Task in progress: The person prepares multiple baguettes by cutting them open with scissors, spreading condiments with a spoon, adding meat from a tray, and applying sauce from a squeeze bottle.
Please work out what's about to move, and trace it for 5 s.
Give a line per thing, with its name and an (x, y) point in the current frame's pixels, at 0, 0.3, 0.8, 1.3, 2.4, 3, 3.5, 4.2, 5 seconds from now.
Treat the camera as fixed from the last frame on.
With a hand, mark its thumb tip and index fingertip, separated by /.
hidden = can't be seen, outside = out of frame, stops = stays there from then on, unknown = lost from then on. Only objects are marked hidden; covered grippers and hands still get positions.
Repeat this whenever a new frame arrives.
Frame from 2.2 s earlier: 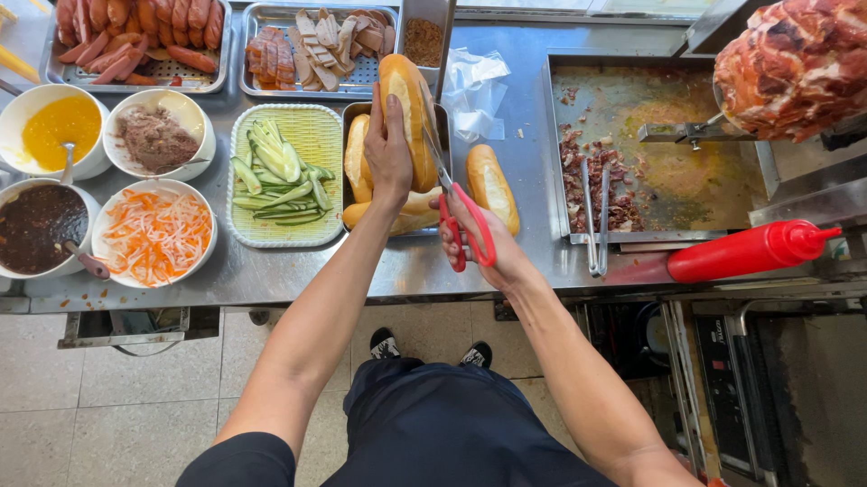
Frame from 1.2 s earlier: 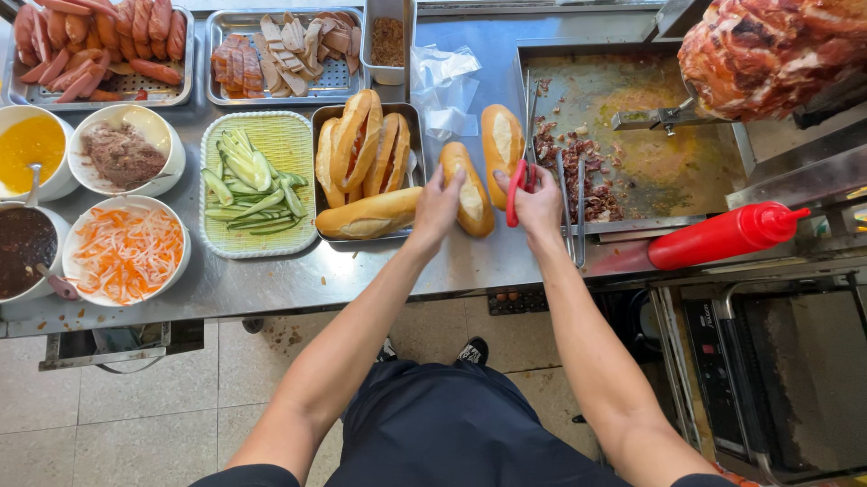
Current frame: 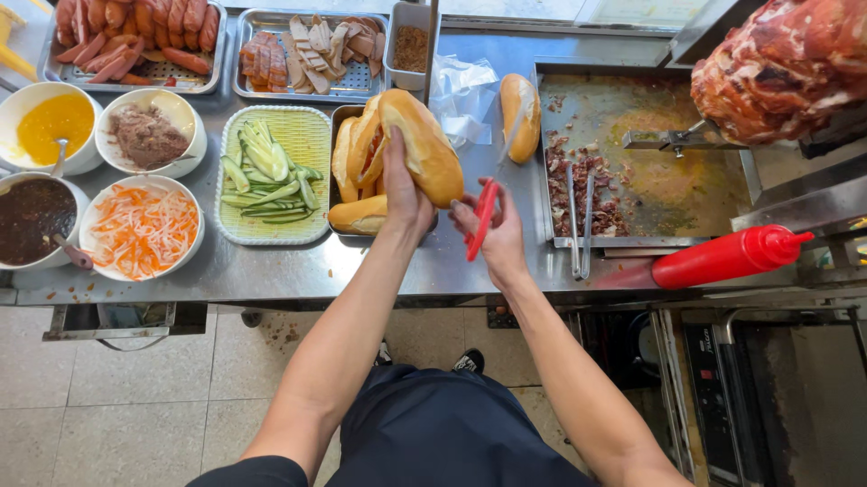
red-handled scissors: (488, 199) (441, 235) (424, 221) (416, 212) (428, 176) (577, 228) (617, 234) outside outside
golden baguette: (423, 146) (362, 115) (364, 107) (379, 123) (393, 135) (502, 119) (512, 112) hidden hidden
left hand: (390, 133)/(409, 120) (326, 93)/(356, 86) (330, 88)/(345, 78) (345, 104)/(363, 95) (373, 121)/(364, 96) (520, 114)/(478, 95) (555, 121)/(554, 132) outside outside
right hand: (463, 205)/(478, 181) (443, 246)/(424, 243) (430, 231)/(409, 239) (413, 219)/(399, 228) (428, 175)/(410, 195) (574, 226)/(551, 231) (614, 235)/(591, 232) outside outside

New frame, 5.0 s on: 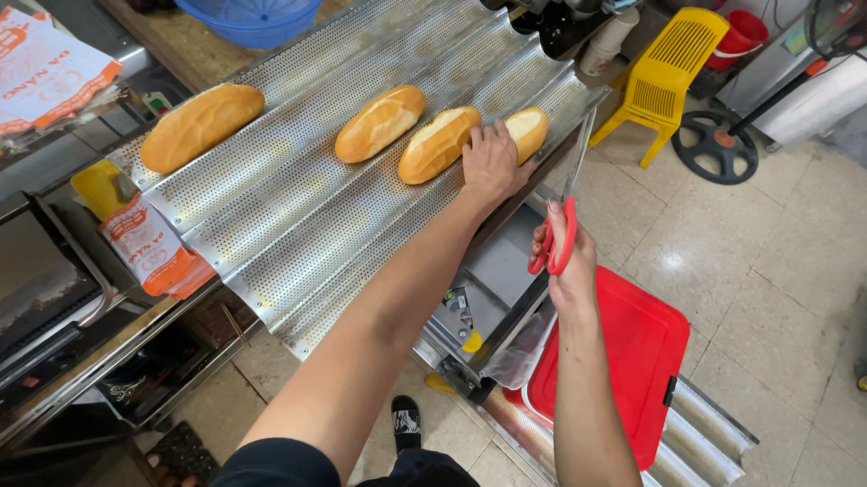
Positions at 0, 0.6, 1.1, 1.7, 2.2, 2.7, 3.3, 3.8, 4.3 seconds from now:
red-handled scissors: (564, 204) (415, 227) outside outside outside outside outside outside outside
golden baguette: (518, 137) (266, 229) outside outside outside outside outside outside outside
left hand: (527, 168)/(500, 127) (300, 204)/(280, 172) outside outside outside outside outside outside outside
right hand: (556, 209)/(543, 212) (406, 241)/(391, 233) outside outside outside outside outside outside outside

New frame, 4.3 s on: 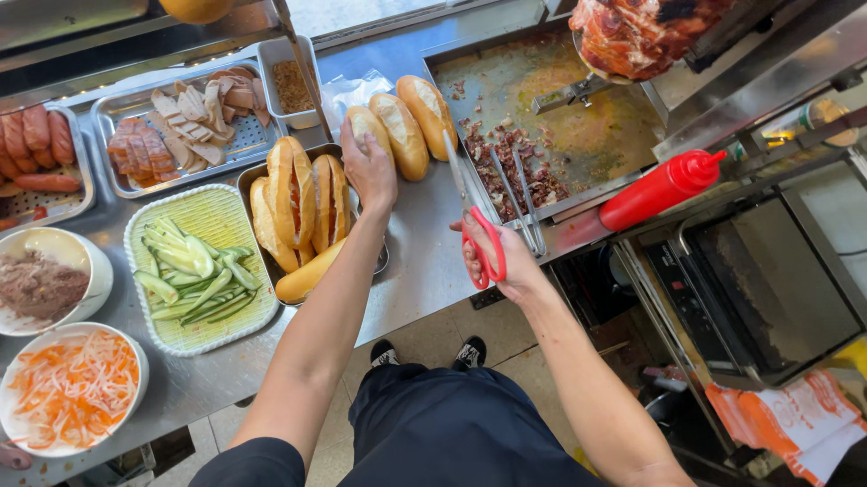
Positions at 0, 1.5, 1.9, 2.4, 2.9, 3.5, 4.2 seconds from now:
red-handled scissors: (470, 212) outside outside outside (614, 427) (504, 344) (498, 265)
golden baguette: (370, 142) hidden hidden (393, 164) stops
golden baguette: hidden outside outside outside (575, 275) (431, 199) (452, 185)
left hand: (367, 133)/(345, 116) outside outside outside (528, 228)/(560, 220) (400, 170)/(392, 158) (419, 165)/(408, 158)
right hand: (468, 217)/(453, 230) outside outside outside (624, 459)/(583, 419) (512, 359)/(483, 355) (492, 280)/(480, 281)

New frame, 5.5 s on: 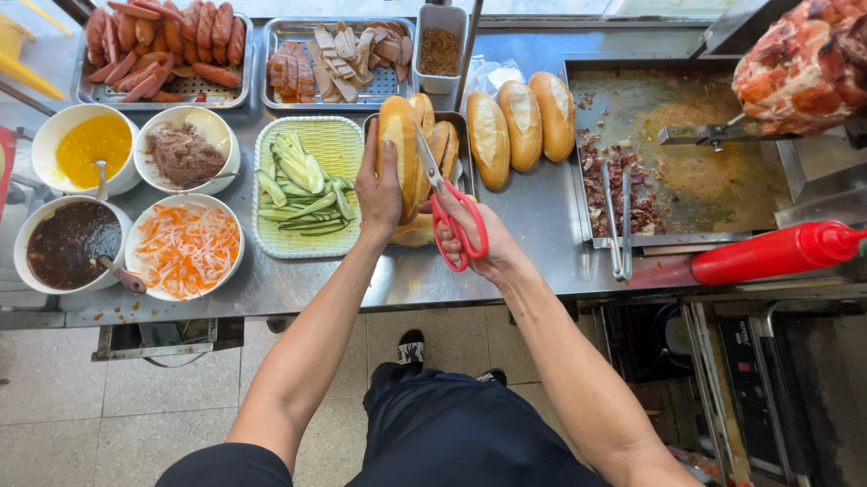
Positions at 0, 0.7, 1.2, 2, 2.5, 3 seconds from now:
red-handled scissors: (439, 189) (640, 242) (777, 378) outside outside outside
golden baguette: (400, 156) (564, 173) (597, 184) stops
left hand: (389, 141)/(373, 117) (580, 199)/(547, 156) (731, 269)/(734, 222) outside outside outside
right hand: (442, 190)/(422, 211) (640, 250)/(610, 248) (763, 375)/(740, 360) outside outside outside

